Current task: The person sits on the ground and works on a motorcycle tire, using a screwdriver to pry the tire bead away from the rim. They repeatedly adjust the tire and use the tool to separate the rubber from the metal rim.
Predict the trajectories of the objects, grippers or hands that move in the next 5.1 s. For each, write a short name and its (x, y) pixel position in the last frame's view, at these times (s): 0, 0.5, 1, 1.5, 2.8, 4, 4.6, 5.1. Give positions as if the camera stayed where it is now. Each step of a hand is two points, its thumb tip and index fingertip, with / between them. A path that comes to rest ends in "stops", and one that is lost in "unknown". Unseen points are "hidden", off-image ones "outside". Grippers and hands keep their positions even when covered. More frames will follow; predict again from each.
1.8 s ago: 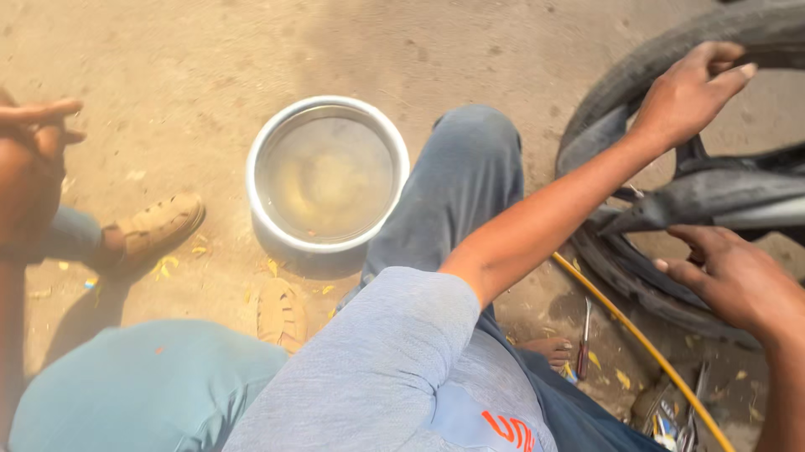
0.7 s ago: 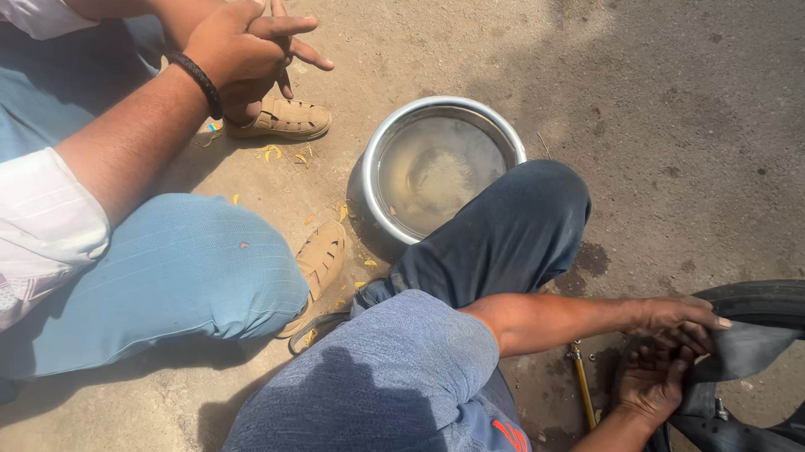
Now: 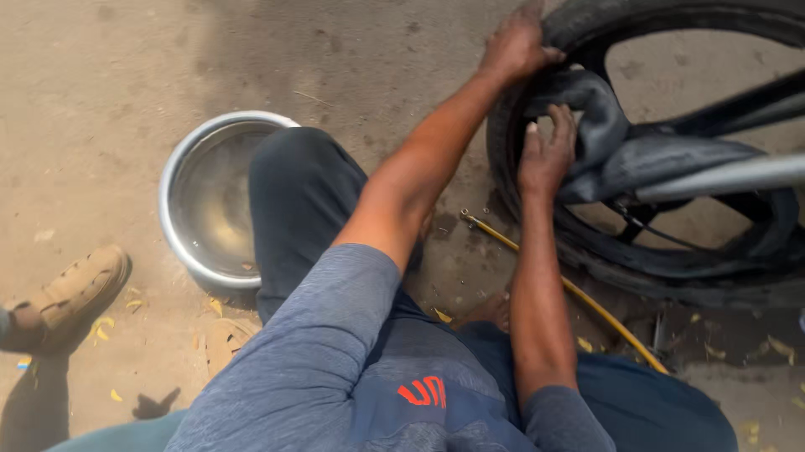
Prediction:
black motorcycle wheel with tire: (673, 144) (652, 175) (632, 205) (596, 215) (584, 208) (589, 196) (548, 186) (567, 225)
gray rubber inner tube: (616, 144) (602, 125) (602, 153) (558, 167) (546, 149) hidden (524, 129) (555, 91)
right hand: (535, 128)/(559, 108) (523, 91)/(537, 72) (515, 91)/(516, 72) (478, 96)/(496, 68) (477, 164)/(516, 158) (484, 179)/(507, 172) (471, 176)/(494, 176) (506, 104)/(507, 98)

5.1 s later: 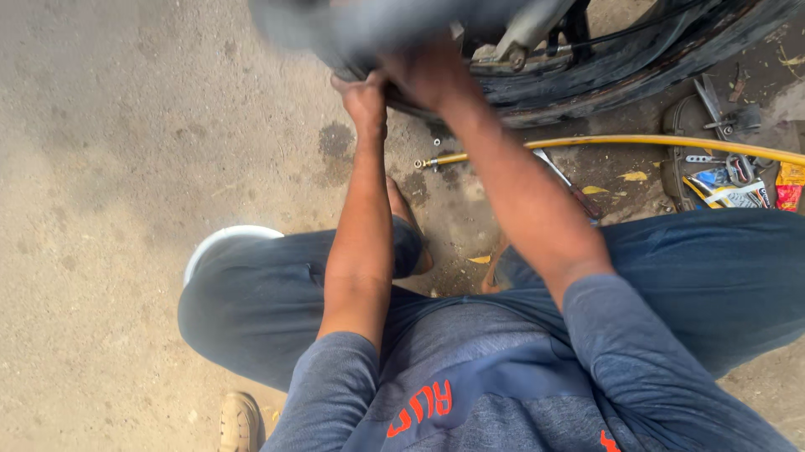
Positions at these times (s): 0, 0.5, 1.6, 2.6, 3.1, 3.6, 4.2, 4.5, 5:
black motorcycle wheel with tire: (553, 63) (530, 56) (479, 78) (470, 86) (461, 87) (445, 79) (441, 65) (444, 67) (407, 64)
gray rubber inner tube: (365, 25) outside stops
left hand: (371, 67)/(345, 68) (381, 69)/(335, 61) (371, 53)/(323, 71) (374, 83)/(339, 61) (373, 85)/(337, 64) (364, 80)/(337, 65) (367, 80)/(331, 56) (366, 81)/(335, 53) (362, 74)/(335, 47)
right hand: (359, 65)/(360, 52) outside (387, 107)/(396, 95) (383, 72)/(394, 41) (398, 93)/(398, 91) (397, 64)/(387, 65) (421, 69)/(399, 64) (423, 74)/(400, 80) (412, 72)/(396, 64)

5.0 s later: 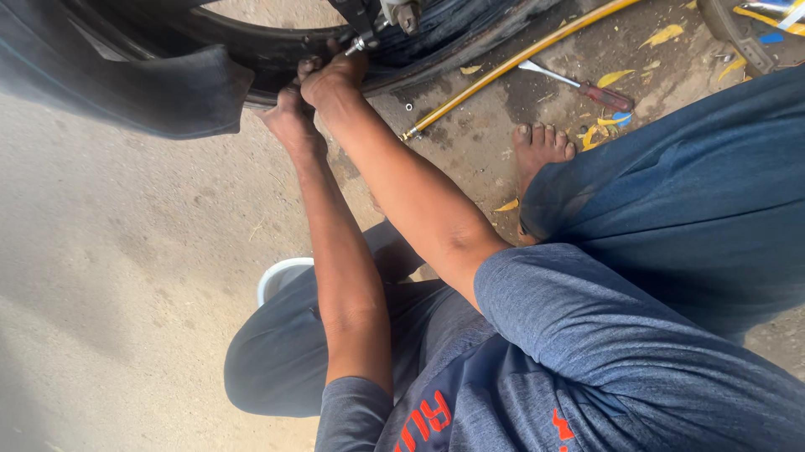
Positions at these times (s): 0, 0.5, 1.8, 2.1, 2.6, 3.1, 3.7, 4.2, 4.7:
black motorcycle wheel with tire: (340, 44) (401, 18) outside outside outside outside (347, 21) (356, 5) (353, 13)
small metal nut: (409, 107) (409, 107) (429, 66) (365, 75) hidden hidden hidden hidden hidden
left hand: (294, 89)/(261, 73) (306, 91)/(300, 78) (182, 78)/(178, 54) (169, 51)/(179, 25) (175, 129)/(187, 94) (193, 96)/(201, 79) (183, 58)/(186, 26) (190, 25)/outside (183, 52)/(180, 13)
right hand: (355, 44)/(332, 47) (373, 51)/(348, 68) (439, 81)/(431, 74) (372, 81)/(368, 64) (361, 45)/(358, 37) (363, 34)/(343, 27) (346, 21)/(336, 27) (336, 28)/(331, 37) (341, 14)/(334, 19)

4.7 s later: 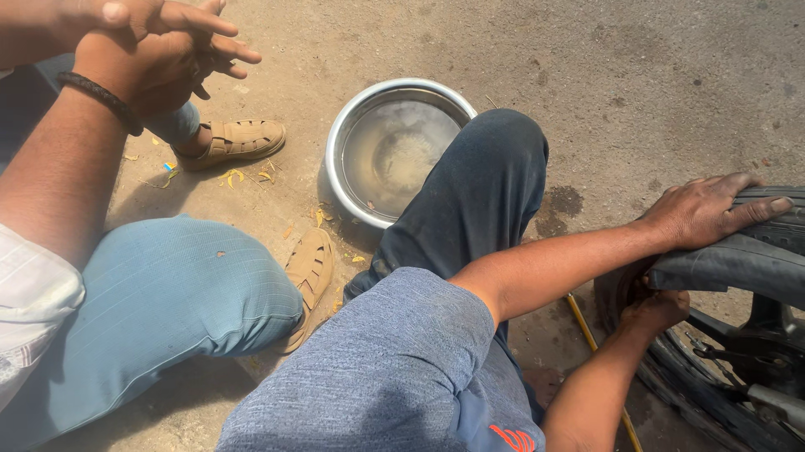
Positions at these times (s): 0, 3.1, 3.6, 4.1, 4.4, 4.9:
black motorcycle wheel with tire: (717, 326) (786, 374) (787, 374) (793, 377) stops
left hand: (770, 213)/(755, 185) (688, 176)/(665, 177) (690, 178)/(667, 177) unknown

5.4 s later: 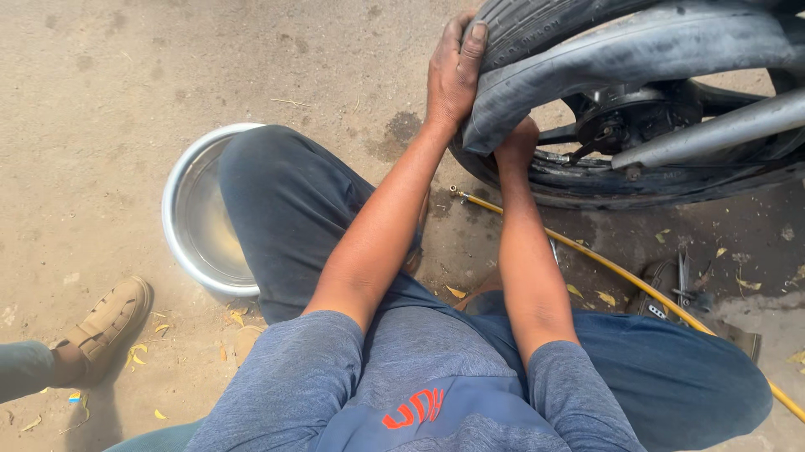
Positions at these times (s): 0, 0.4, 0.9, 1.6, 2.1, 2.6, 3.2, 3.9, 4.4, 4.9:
black motorcycle wheel with tire: (635, 100) (672, 92) (668, 105) (661, 106) (636, 110) (567, 158) (530, 142) (600, 80) (578, 108) (584, 126)
gray rubber inner tube: (604, 56) (604, 56) (604, 56) (604, 56) (604, 56) (604, 56) (604, 56) (604, 56) (648, 124) (655, 198)
left hand: (478, 30)/(471, 11) (477, 28)/(471, 16) (472, 32)/(467, 20) (465, 26)/(461, 9) (457, 25)/(455, 9) (449, 44)/(449, 19) (412, 36)/(425, 21) outside (623, 168)/(659, 122) (538, 75)/(512, 28)
right hand: (495, 110)/(501, 111) (498, 115)/(504, 113) (491, 116)/(498, 109) (496, 111)/(497, 118) (490, 109)/(496, 113) (491, 147)/(496, 135) (505, 196)/(526, 179) (452, 131)/(482, 106) (656, 183)/(678, 192) (559, 189)/(563, 200)

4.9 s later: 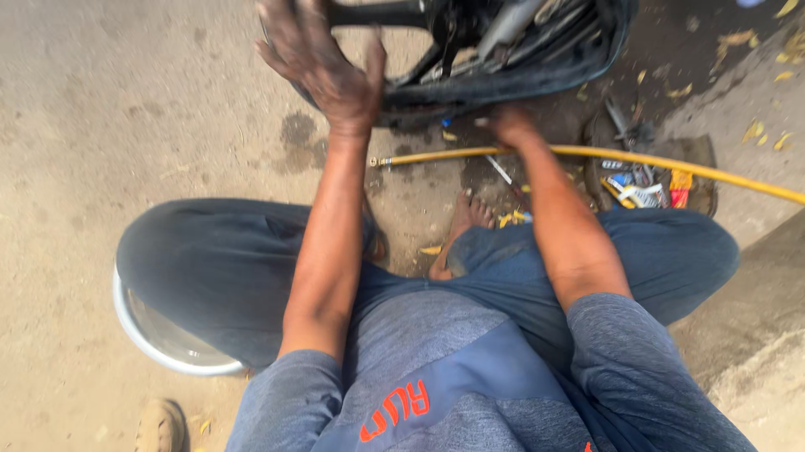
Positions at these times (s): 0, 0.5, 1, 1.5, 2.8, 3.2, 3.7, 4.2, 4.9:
black motorcycle wheel with tire: (440, 50) (449, 72) (457, 57) outside (477, 59) (441, 61) (430, 79) (431, 51) (463, 18)
gray rubber inner tube: (541, 78) (541, 78) (541, 78) (541, 78) (544, 133) (477, 94) (488, 88) (493, 83) (509, 109)
left hand: (368, 32)/(303, 11) (337, 43)/(266, 32) (355, 56)/(284, 39) (306, 44)/(282, 16) (370, 120)/(302, 101) (412, 137)/(404, 125) (419, 136)/(415, 105) (411, 128)/(408, 115) (428, 97)/(422, 96)
right hand: (479, 109)/(490, 115) (402, 131)/(414, 98) (388, 129)/(401, 113) (380, 132)/(392, 101) (577, 75)/(579, 91) (493, 87)/(514, 66) (446, 94)/(453, 68) (424, 100)/(428, 95) (435, 121)/(445, 96)

